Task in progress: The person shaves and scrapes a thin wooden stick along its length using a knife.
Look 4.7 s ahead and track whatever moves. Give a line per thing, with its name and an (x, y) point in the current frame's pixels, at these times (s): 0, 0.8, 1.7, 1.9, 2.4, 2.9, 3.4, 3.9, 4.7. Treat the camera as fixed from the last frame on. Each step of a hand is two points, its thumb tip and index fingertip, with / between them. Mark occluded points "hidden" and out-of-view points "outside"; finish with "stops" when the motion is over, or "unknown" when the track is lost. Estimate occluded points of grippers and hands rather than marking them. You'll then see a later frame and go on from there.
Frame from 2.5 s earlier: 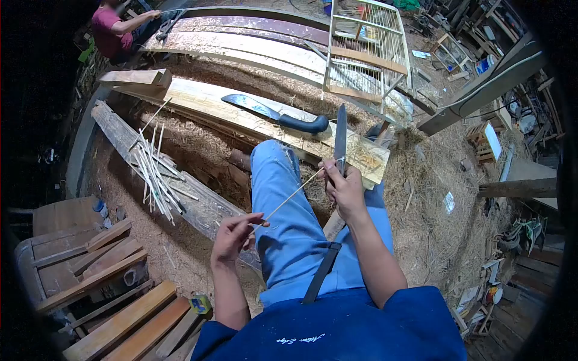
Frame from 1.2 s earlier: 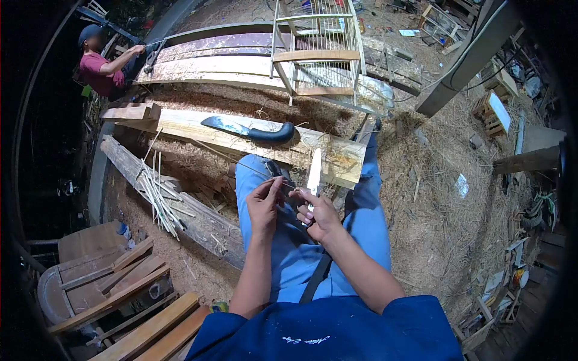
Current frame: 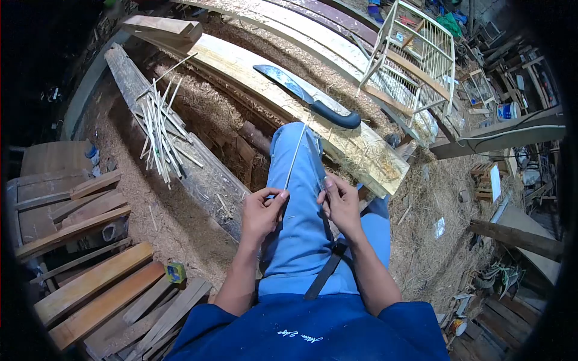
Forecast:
small straight-bladed knife: (323, 180) (292, 188) (294, 176) (300, 165) (293, 171) (300, 162) (295, 175) (293, 173) (291, 184)
thin wooden stick: (294, 158) (296, 156) (278, 197) (297, 162) (298, 158) (284, 201) (300, 156) (288, 189) (301, 162)
left hand: (286, 193)/(287, 197) (287, 189)/(290, 196) (265, 236)/(270, 239) (285, 193)/(289, 199) (284, 192)/(291, 198) (268, 238)/(275, 244) (288, 188)/(295, 194) (272, 228)/(279, 234) (288, 197)/(288, 204)
right hand: (325, 181)/(322, 169) (308, 205)/(299, 189) (305, 192)/(300, 178) (313, 175)/(310, 166) (304, 180)/(305, 174) (307, 174)/(310, 167) (305, 185)/(306, 179) (302, 183)/(304, 178) (302, 193)/(303, 186)

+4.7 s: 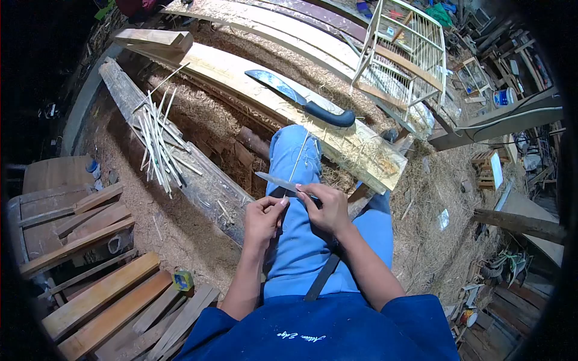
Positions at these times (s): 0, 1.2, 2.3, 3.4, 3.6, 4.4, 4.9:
small straight-bladed knife: (288, 186) (302, 159) (299, 176) (283, 182) (284, 181) (287, 185) (290, 178)
thin wooden stick: (296, 163) (284, 191) (289, 187) (288, 180) (287, 186) (296, 164) (288, 187)
left hand: (286, 199)/(286, 206) (268, 231)/(273, 236) (278, 228)/(280, 236) (278, 219)/(281, 226) (276, 228)/(279, 235) (284, 201)/(287, 206) (275, 227)/(280, 233)
right hand: (300, 194)/(300, 187) (313, 172)/(313, 165) (310, 186)/(311, 181) (294, 194)/(296, 187) (298, 194)/(298, 189) (298, 196)/(299, 189) (302, 191)/(303, 185)

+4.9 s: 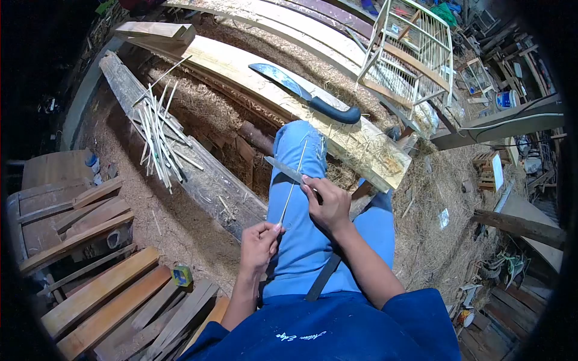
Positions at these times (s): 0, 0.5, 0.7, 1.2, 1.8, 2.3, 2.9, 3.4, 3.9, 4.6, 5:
thin wooden stick: (293, 184) (300, 169) (304, 162) (294, 186) (300, 161) (290, 190) (300, 162) (283, 206) (300, 156) (282, 204) (298, 159)
left hand: (278, 225)/(283, 231) (284, 208)/(288, 205) (291, 200)/(291, 193) (278, 230)/(281, 222) (289, 207)/(289, 196) (278, 235)/(278, 226) (288, 205)/(290, 194) (267, 248)/(270, 239) (288, 198)/(290, 189) (265, 249)/(269, 239) (285, 201)/(289, 192)
right hand: (306, 188)/(308, 182) (304, 189)/(297, 176) (306, 198)/(298, 182) (312, 186)/(307, 171) (305, 199)/(298, 183) (308, 190)/(302, 176) (306, 192)/(299, 177) (308, 184)/(303, 169) (307, 190)/(301, 176) (307, 185)/(303, 171) (306, 194)/(300, 178)

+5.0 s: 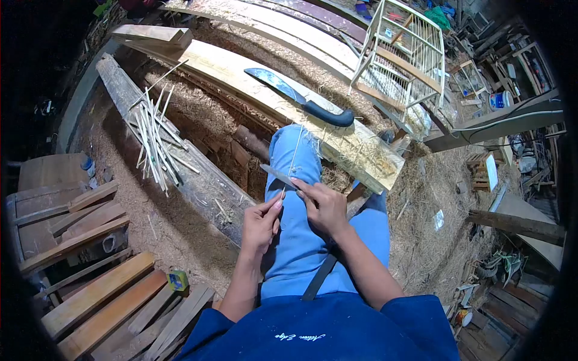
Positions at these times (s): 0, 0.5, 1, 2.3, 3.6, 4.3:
small straight-bladed knife: (287, 180) (288, 174) (287, 176) (288, 176) (305, 175) (352, 159)
thin wooden stick: (293, 162) (278, 204) (291, 165) (282, 194) (272, 216) (306, 202)
left hand: (281, 202)/(284, 194) (263, 247)/(268, 238) (277, 209)/(282, 202) (266, 241)/(271, 235) (248, 262)/(255, 256) (275, 230)/(280, 233)
right hand: (301, 195)/(295, 180) (301, 188)/(297, 174) (300, 192)/(294, 177) (300, 191)/(296, 176) (307, 182)/(307, 170) (338, 168)/(329, 173)

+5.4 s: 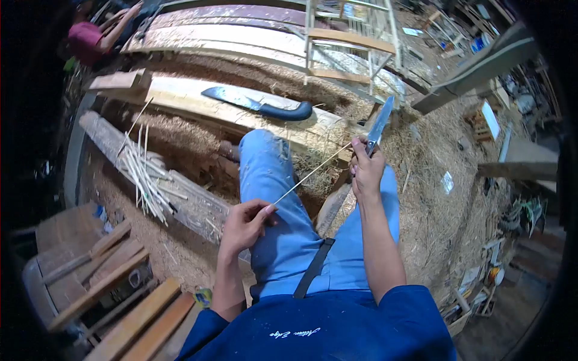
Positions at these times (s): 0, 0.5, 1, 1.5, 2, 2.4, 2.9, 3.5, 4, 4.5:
small straight-bladed knife: (374, 135) (309, 146) (266, 201) (273, 197) (276, 194) (272, 191) (280, 188) (276, 196) (275, 191) (275, 179)
thin wooden stick: (312, 174) (276, 194) (271, 183) (274, 178) (270, 179) (267, 220) (270, 182) (272, 181) (271, 224) (273, 158)
left hand: (269, 205)/(274, 208) (272, 234)/(279, 228) (267, 223)/(270, 223) (275, 217)/(277, 217) (274, 217)/(276, 219) (270, 257)/(273, 257) (271, 218)/(273, 219) (274, 223)/(274, 212) (271, 263)/(270, 251) (268, 191)/(272, 182)
right hand: (354, 139)/(356, 138) (313, 152)/(299, 152) (284, 211)/(276, 202) (285, 205)/(288, 201) (282, 199)/(295, 202) (278, 197)/(293, 199) (295, 202)/(287, 185) (295, 209)/(282, 196) (295, 203)/(283, 190) (286, 183)/(284, 178)

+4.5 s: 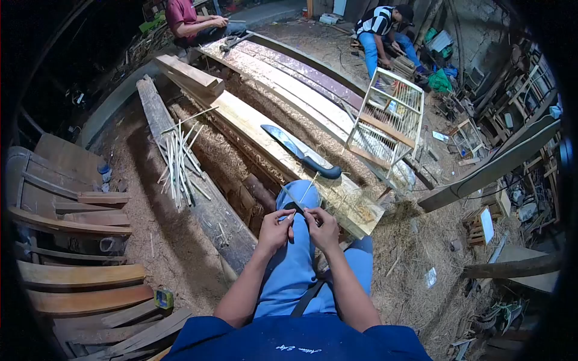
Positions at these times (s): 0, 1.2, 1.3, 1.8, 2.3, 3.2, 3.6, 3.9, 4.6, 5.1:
small straight-bladed knife: (301, 208) (298, 211) (297, 211) (301, 206) (295, 217) (296, 212) (295, 215) (295, 215) (293, 213) (291, 217)
thin wooden stick: (305, 193) (291, 223) (290, 225) (284, 236) (293, 214) (282, 240) (298, 202) (296, 205) (290, 219) (297, 205)
left hand: (292, 215)/(296, 211) (274, 251)/(279, 244) (274, 254)/(279, 247) (272, 262)/(275, 254) (280, 242)/(284, 235) (268, 269)/(272, 260) (288, 227)/(289, 220) (284, 235)/(287, 227) (275, 250)/(279, 242) (282, 235)/(286, 227)
right hand: (307, 214)/(307, 211) (305, 218)/(306, 217) (304, 219)/(307, 217) (306, 216)/(306, 213) (303, 226)/(304, 222) (304, 222)/(305, 218) (303, 224)/(304, 221) (303, 224)/(304, 220) (302, 221)/(302, 217) (299, 225)/(300, 221)

